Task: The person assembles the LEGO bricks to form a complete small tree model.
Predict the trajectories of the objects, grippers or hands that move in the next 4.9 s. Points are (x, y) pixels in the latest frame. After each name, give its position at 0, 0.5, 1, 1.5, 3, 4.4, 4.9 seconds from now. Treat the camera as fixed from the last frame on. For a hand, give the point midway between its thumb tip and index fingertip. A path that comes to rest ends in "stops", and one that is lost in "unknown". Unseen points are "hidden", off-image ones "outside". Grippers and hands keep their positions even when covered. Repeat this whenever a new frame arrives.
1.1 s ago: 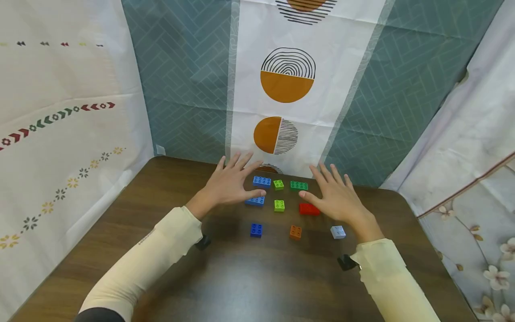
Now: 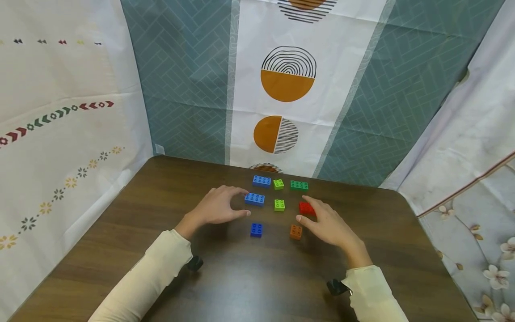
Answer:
dark blue square brick: (257, 230) (257, 230) (256, 229) (257, 229) (268, 230) stops
orange square brick: (296, 232) (296, 232) (296, 231) (296, 230) (272, 223) stops
left hand: (247, 204) (250, 223) (251, 229) (252, 230) (264, 229) (266, 223) (266, 223)
right hand: (298, 207) (296, 221) (297, 232) (298, 233) (273, 225) stops

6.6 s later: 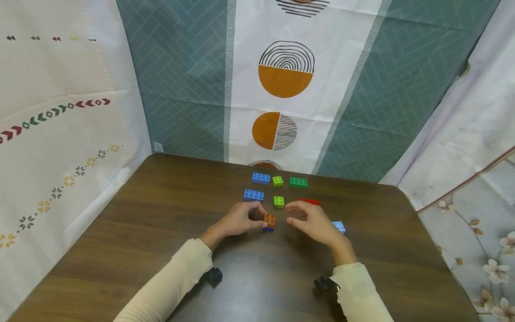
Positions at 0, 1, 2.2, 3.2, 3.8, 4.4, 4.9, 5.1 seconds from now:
pale blue square brick: (339, 227) (339, 227) (330, 222) (289, 213) (274, 213) (271, 216) stops
right hand: (284, 215) (331, 216) (332, 223) (290, 214) (275, 214) (271, 217) stops

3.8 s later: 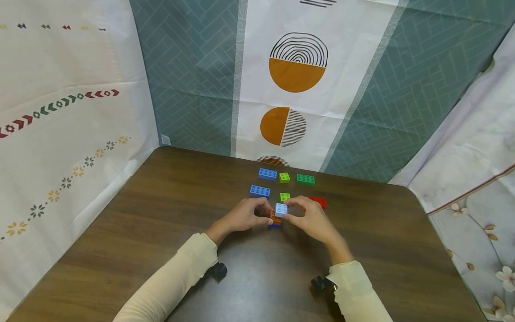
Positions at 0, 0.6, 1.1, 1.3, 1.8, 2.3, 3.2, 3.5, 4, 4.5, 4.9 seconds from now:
left hand: (270, 218) (270, 218) (274, 212) (274, 213) (273, 214) (273, 214) (274, 193) (268, 186) (266, 192) (266, 193) (271, 201)

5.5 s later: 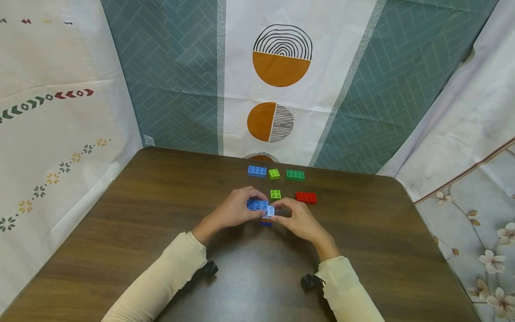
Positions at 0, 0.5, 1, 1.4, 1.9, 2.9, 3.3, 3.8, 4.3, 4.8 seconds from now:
red rectangular brick: (306, 197) (306, 197) (306, 197) (306, 197) (306, 197) (306, 197) (306, 197) (306, 197) (305, 199) (297, 205)
right hand: (269, 213) (269, 213) (269, 213) (269, 213) (269, 213) (293, 196) (300, 195) (299, 197) (299, 198) (289, 205)

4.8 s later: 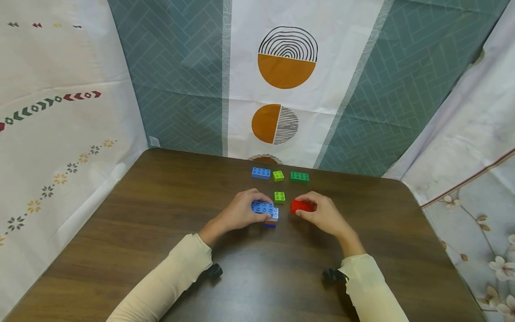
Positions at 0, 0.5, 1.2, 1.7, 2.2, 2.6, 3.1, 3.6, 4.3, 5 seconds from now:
red rectangular brick: (302, 207) (291, 208) (285, 210) stops
right hand: (293, 207) (282, 209) (276, 211) (275, 212) (274, 212) (275, 212) (275, 212) (290, 190) (303, 171) (300, 178)

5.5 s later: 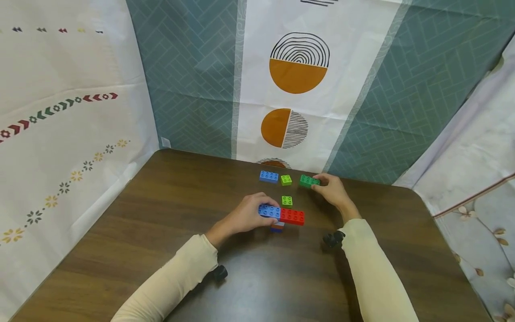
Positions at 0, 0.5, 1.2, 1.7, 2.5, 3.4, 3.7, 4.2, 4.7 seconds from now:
dark green rectangular brick: (310, 182) (308, 187) (289, 201) (279, 208) stops
right hand: (310, 182) (311, 188) (290, 202) (280, 209) stops

